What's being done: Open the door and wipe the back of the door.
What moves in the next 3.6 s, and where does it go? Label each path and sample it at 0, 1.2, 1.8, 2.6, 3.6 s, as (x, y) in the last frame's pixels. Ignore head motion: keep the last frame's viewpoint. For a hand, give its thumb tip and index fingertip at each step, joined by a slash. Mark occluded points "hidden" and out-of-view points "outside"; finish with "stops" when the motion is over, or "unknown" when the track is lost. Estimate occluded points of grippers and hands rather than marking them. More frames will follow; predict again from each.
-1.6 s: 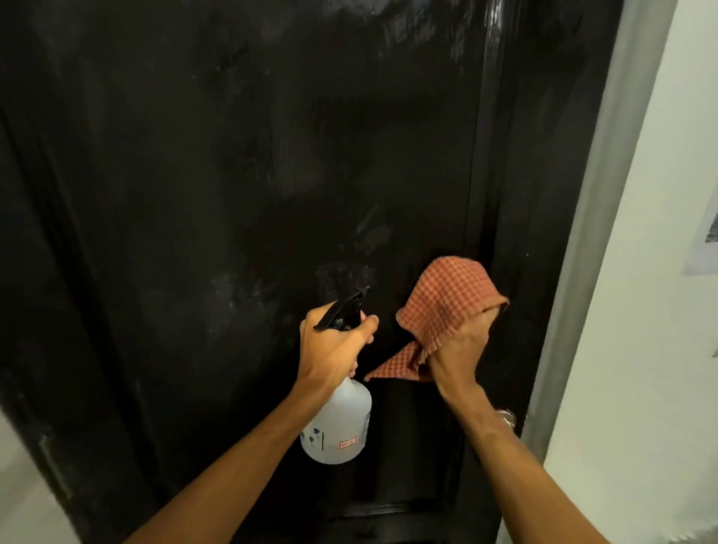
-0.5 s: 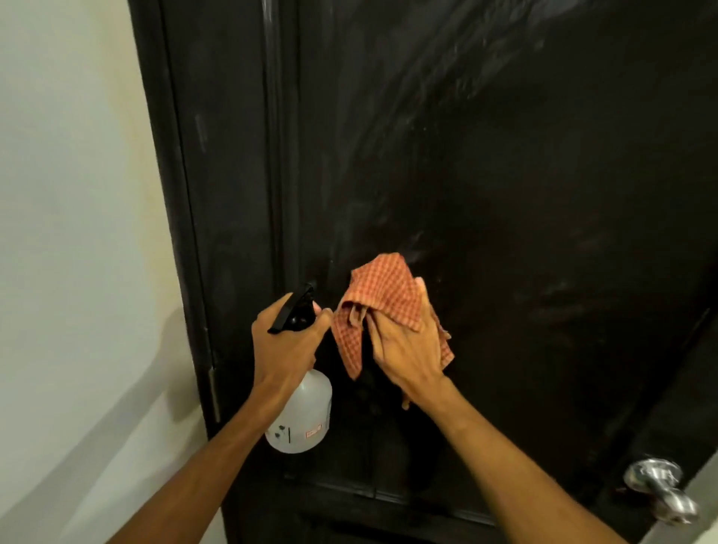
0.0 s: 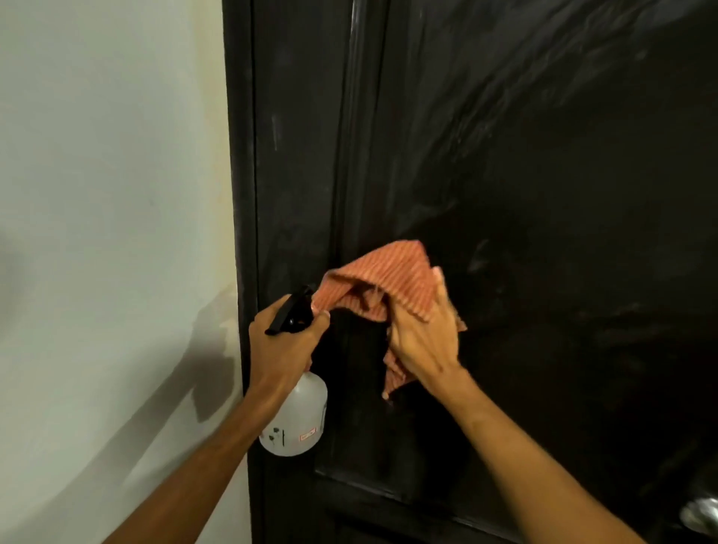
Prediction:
translucent spray bottle with black trigger: (294, 398) (512, 425) (305, 416) (261, 442) (512, 498)
orange checkered cloth: (385, 286) hidden (371, 283) (322, 391) (698, 440)
left hand: (325, 311)/(318, 310) (554, 339)/(545, 348) (331, 323)/(324, 325) (285, 354)/(275, 348) (542, 424)/(535, 424)

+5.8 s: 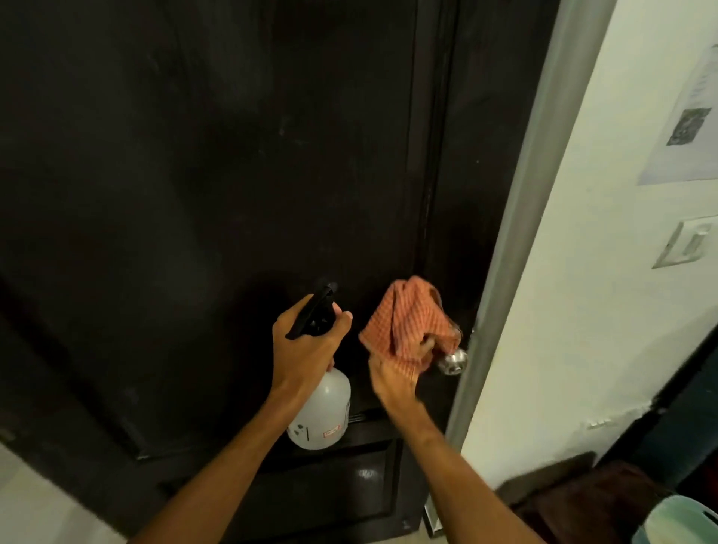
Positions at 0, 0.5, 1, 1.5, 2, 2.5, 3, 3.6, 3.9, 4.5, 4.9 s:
translucent spray bottle with black trigger: (320, 394) (274, 464) (119, 517) outside outside outside outside outside outside outside outside
orange checkered cloth: (409, 323) (313, 345) (219, 366) (137, 441) (69, 460) outside (94, 465) (146, 472) (109, 444) (162, 465) (211, 445)
left hand: (346, 315)/(340, 322) (302, 373)/(284, 374) (139, 418)/(123, 411) (7, 473)/outside unknown

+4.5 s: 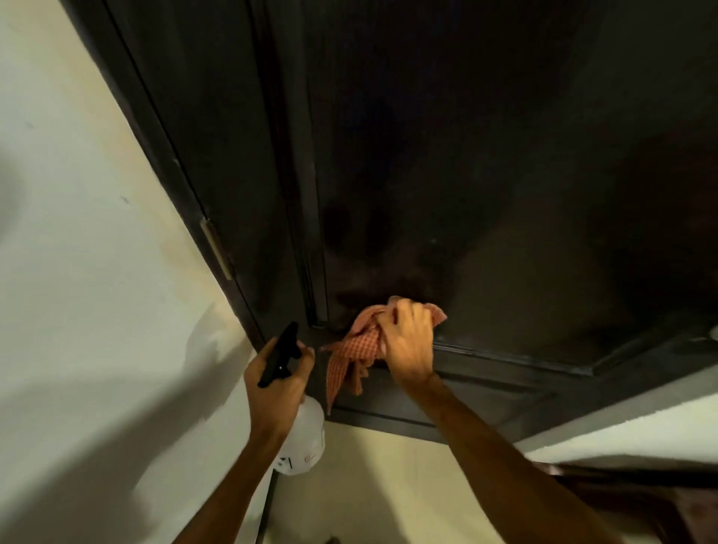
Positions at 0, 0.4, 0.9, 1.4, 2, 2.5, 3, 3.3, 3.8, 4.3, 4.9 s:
translucent spray bottle with black trigger: (301, 424) (323, 416) (340, 405) (367, 404) (399, 420) (438, 422) (496, 427) (514, 431) (563, 435) (577, 433) (633, 448)
orange checkered cloth: (365, 339) (399, 333) (406, 350) (471, 356) (493, 361) (508, 357) (542, 374) (576, 375) (634, 367) (644, 357) (682, 363)
left hand: (310, 352)/(301, 341) (340, 346)/(326, 334) (355, 344)/(344, 335) (387, 342)/(379, 330) (415, 355)/(409, 344) (453, 355)/(446, 342) (510, 361)/(513, 356) (533, 365)/(529, 356) (581, 365)/(582, 366) (599, 364)/(595, 362) (656, 377)/(666, 378)
right hand: (386, 320)/(387, 311) (405, 331)/(409, 327) (425, 342)/(399, 335) (476, 351)/(476, 344) (476, 362)/(481, 348) (517, 359)/(530, 352) (560, 372)/(569, 364) (618, 374)/(619, 363) (654, 360)/(654, 352) (666, 350)/(672, 344) (684, 357)/(708, 345)

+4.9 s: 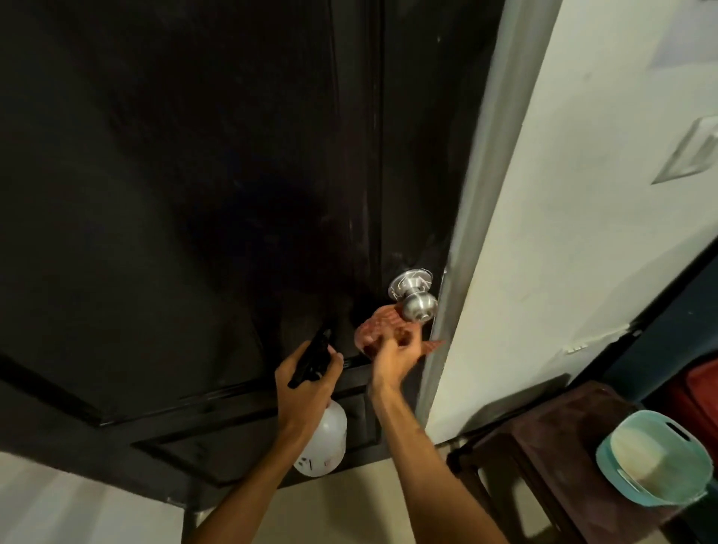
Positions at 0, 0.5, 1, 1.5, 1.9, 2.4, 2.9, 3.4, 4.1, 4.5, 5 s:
translucent spray bottle with black trigger: (322, 425) (362, 419) (357, 420) (357, 418) (345, 416) (345, 416) (343, 417) (337, 409) (341, 411) (343, 415) (335, 422)
orange checkered cloth: (384, 330) (464, 321) (421, 279) (422, 278) (393, 325) (423, 300) (403, 353) (402, 285) (428, 307) (421, 324) (378, 332)
left hand: (337, 356)/(335, 355) (397, 335)/(380, 334) (391, 334)/(367, 321) (380, 332)/(372, 331) (367, 335)/(353, 326) (366, 333)/(360, 334) (361, 334)/(357, 336) (354, 329)/(349, 332) (357, 329)/(353, 332) (361, 330)/(357, 334) (353, 336)/(348, 335)
right hand: (380, 325)/(398, 308) (456, 322)/(466, 311) (430, 282)/(438, 266) (428, 286)/(429, 273) (424, 315)/(400, 309) (408, 315)/(408, 294) (421, 352)/(424, 338) (401, 304)/(395, 283) (440, 287)/(440, 274) (437, 292)/(437, 285) (388, 319)/(377, 311)

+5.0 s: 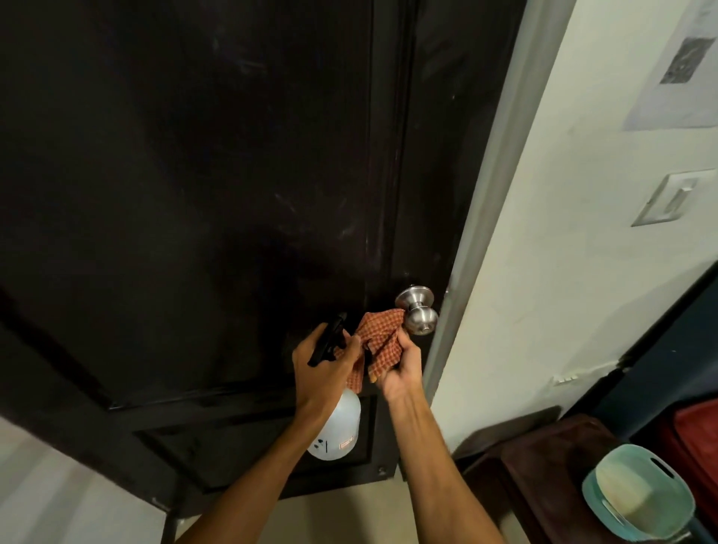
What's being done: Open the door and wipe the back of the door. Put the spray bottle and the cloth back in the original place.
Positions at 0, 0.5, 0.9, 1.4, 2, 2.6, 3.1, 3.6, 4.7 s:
translucent spray bottle with black trigger: (335, 412) (324, 411) (323, 411) (343, 401) (337, 397) (336, 400) (324, 416) (301, 423) outside
orange checkered cloth: (377, 339) (377, 335) (386, 351) (427, 283) (421, 283) (404, 345) (371, 343) (359, 371) outside
left hand: (357, 337)/(353, 334) (346, 338)/(342, 340) (346, 337)/(342, 336) (364, 331)/(359, 332) (357, 324)/(353, 325) (355, 327)/(353, 328) (342, 340)/(338, 341) (310, 348)/(313, 352) outside
right hand: (388, 327)/(377, 320) (393, 322)/(381, 324) (405, 330)/(398, 330) (425, 288)/(431, 278) (421, 293)/(422, 278) (426, 318)/(421, 310) (393, 326)/(386, 321) (366, 342)/(360, 328) outside

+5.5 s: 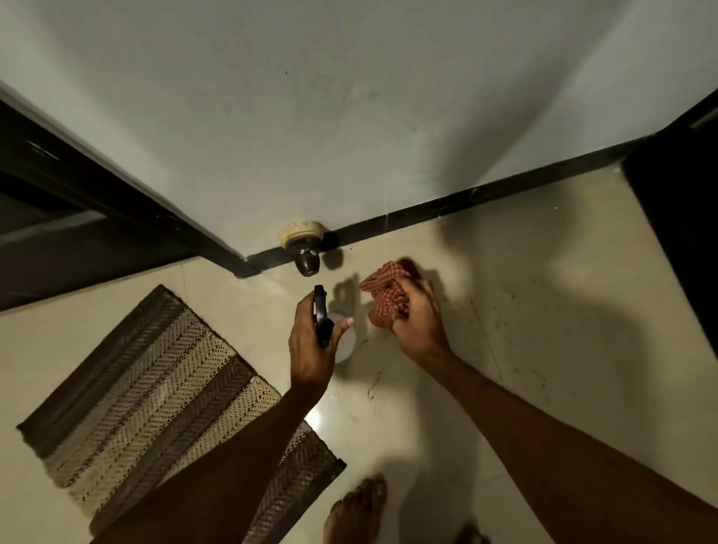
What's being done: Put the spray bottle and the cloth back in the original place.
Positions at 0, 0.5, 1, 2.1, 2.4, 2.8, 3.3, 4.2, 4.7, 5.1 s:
translucent spray bottle with black trigger: (335, 332) (340, 334) (344, 366) stops
orange checkered cloth: (387, 292) (393, 291) (432, 334) stops
left hand: (353, 320)/(323, 295) (348, 361)/(321, 305) (387, 390)/(347, 287) unknown
right hand: (395, 316)/(396, 276) (401, 334)/(388, 304) (566, 402)/(546, 345) unknown

